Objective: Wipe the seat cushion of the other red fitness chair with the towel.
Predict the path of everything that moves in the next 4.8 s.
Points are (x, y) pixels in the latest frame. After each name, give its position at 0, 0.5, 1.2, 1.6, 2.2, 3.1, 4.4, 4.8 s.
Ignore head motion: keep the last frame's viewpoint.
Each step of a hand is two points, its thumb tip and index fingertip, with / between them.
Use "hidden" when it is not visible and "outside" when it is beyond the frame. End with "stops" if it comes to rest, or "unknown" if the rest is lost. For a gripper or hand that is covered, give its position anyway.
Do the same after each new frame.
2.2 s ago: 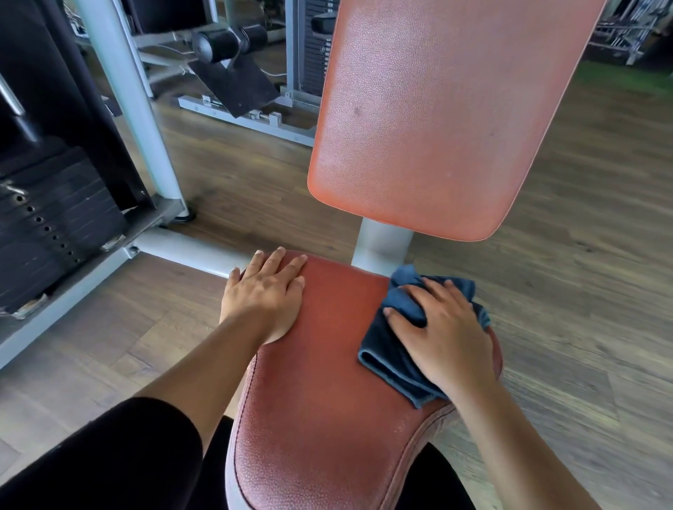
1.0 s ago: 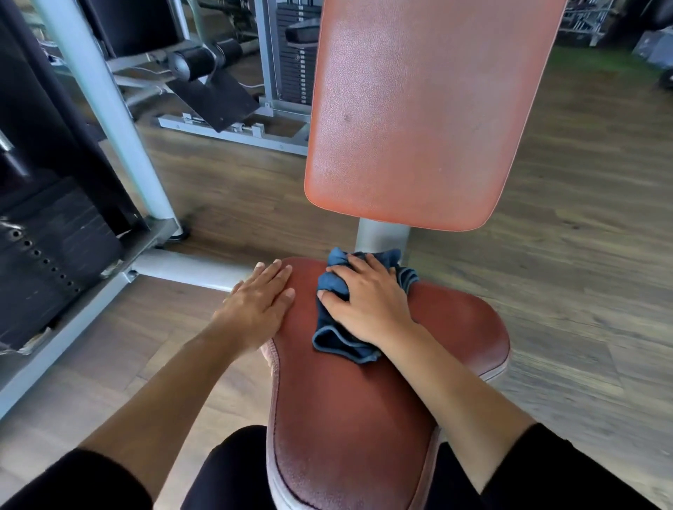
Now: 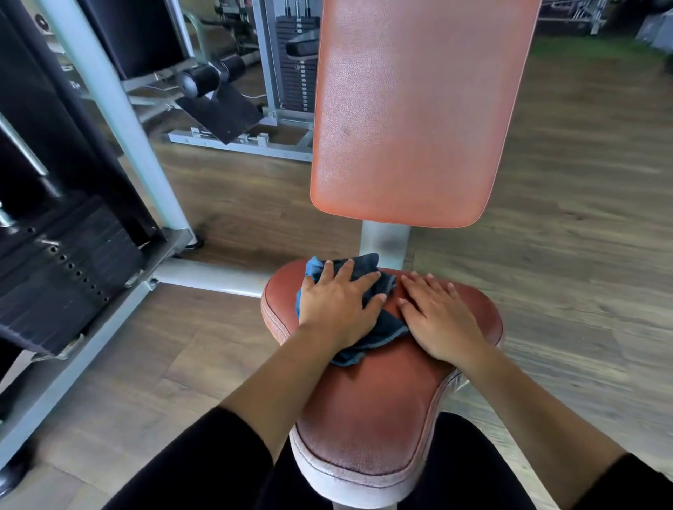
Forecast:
blue towel: (349, 307) (331, 314) (310, 307) (318, 337) (316, 343) (350, 368) (397, 355) (428, 308)
left hand: (383, 292)/(378, 266) (352, 304)/(360, 289) (336, 287)/(328, 274) (355, 325)/(345, 299) (349, 328)/(337, 305) (383, 345)/(376, 322) (435, 362)/(450, 346) (466, 306)/(475, 293)
right hand: (401, 297)/(403, 271) (401, 296)/(402, 269) (400, 297)/(402, 271) (400, 296)/(402, 270) (411, 310)/(408, 280) (464, 348)/(455, 303) (493, 357)/(497, 312) (495, 366)/(505, 318)

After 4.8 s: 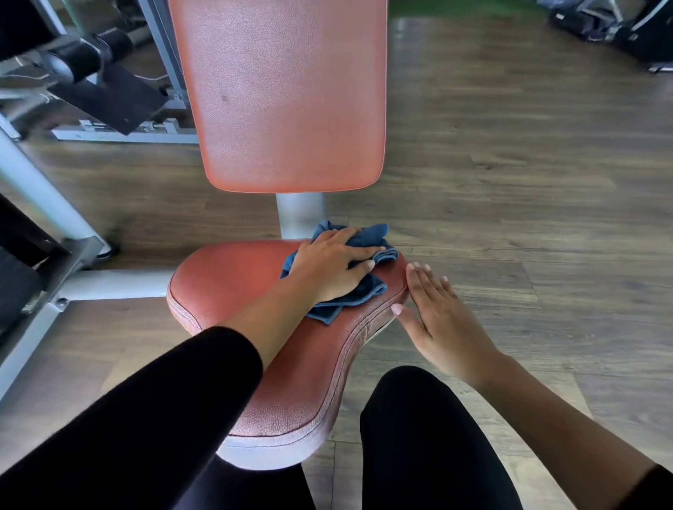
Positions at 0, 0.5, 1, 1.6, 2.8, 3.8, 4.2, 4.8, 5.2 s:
blue towel: (341, 269) (253, 267) (246, 307) (271, 303) (268, 268) (251, 279) (278, 264) (280, 283) (273, 277)
left hand: (373, 260)/(382, 247) (271, 256)/(277, 243) (276, 291)/(288, 272) (299, 293)/(315, 278) (287, 255)/(288, 245) (268, 261)/(269, 255) (277, 258)/(274, 235) (256, 259)/(237, 293) (256, 259)/(238, 282)
right hand: (399, 309)/(410, 265) (323, 263)/(336, 232) (330, 267)/(334, 239) (357, 264)/(355, 235) (355, 258)/(362, 238) (349, 269)/(362, 248) (348, 261)/(362, 249) (282, 261)/(317, 282) (274, 257)/(292, 257)

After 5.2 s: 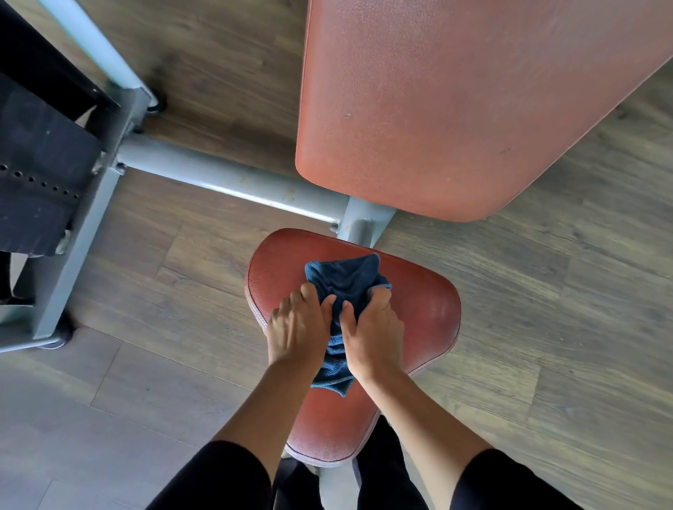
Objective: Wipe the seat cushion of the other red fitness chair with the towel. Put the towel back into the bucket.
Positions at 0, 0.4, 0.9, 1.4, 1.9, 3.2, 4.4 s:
blue towel: (342, 319) (339, 315) (357, 395) hidden hidden outside outside
left hand: (330, 294)/(310, 308) (328, 297)/(313, 302) (336, 356)/(298, 351) unknown
right hand: (347, 299)/(362, 299) (353, 293)/(363, 293) (390, 367)/(411, 352) unknown

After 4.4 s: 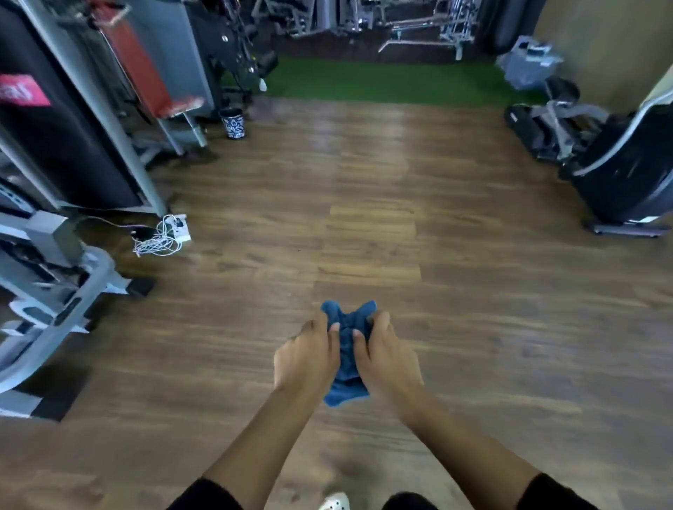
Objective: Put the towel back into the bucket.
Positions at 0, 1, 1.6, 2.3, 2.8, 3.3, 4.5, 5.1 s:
blue towel: (347, 350) (339, 128) (308, 81) (271, 50) (249, 32) (237, 24) (215, 25) (217, 25)
left hand: (337, 322)/(324, 329) (330, 114)/(326, 122) (302, 71)/(299, 79) (265, 42)/(263, 48) (244, 25)/(242, 30) (233, 20)/(232, 25) (211, 20)/(210, 24) (212, 19)/(212, 20)
right hand: (357, 328)/(368, 332) (340, 116)/(345, 120) (309, 72)/(313, 75) (270, 43)/(273, 45) (249, 26)/(252, 28) (235, 20)/(237, 21) (214, 24)/(212, 26) (214, 24)/(213, 26)

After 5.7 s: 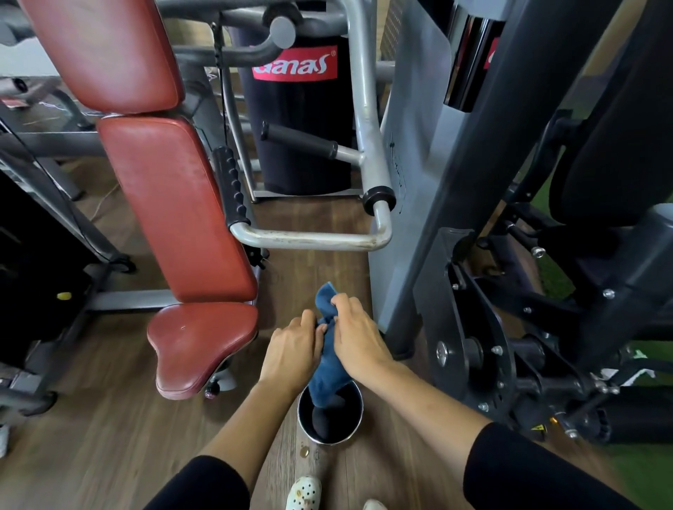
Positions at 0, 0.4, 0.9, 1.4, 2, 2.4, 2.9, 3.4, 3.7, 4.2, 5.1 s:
blue towel: (329, 349) (331, 351) (330, 359) (327, 354) (329, 353) (335, 351) (332, 345) (336, 349) (336, 349) (341, 377) (331, 462)
left hand: (321, 323)/(310, 330) (318, 339)/(314, 295) (294, 351)/(305, 334) (307, 327)/(311, 318) (302, 324)/(312, 312) (301, 322)/(316, 314) (293, 325)/(306, 326) (292, 325)/(299, 327) (291, 326)/(299, 325) (296, 378)/(308, 376) (304, 452)/(314, 447)
right hand: (336, 317)/(331, 304) (328, 325)/(317, 302) (338, 331)/(336, 320) (335, 333)/(335, 317) (326, 347)/(336, 319) (340, 340)/(343, 327) (350, 325)/(359, 321) (367, 332)/(364, 322) (378, 319)/(362, 325) (379, 357)/(366, 356) (357, 456)/(346, 439)

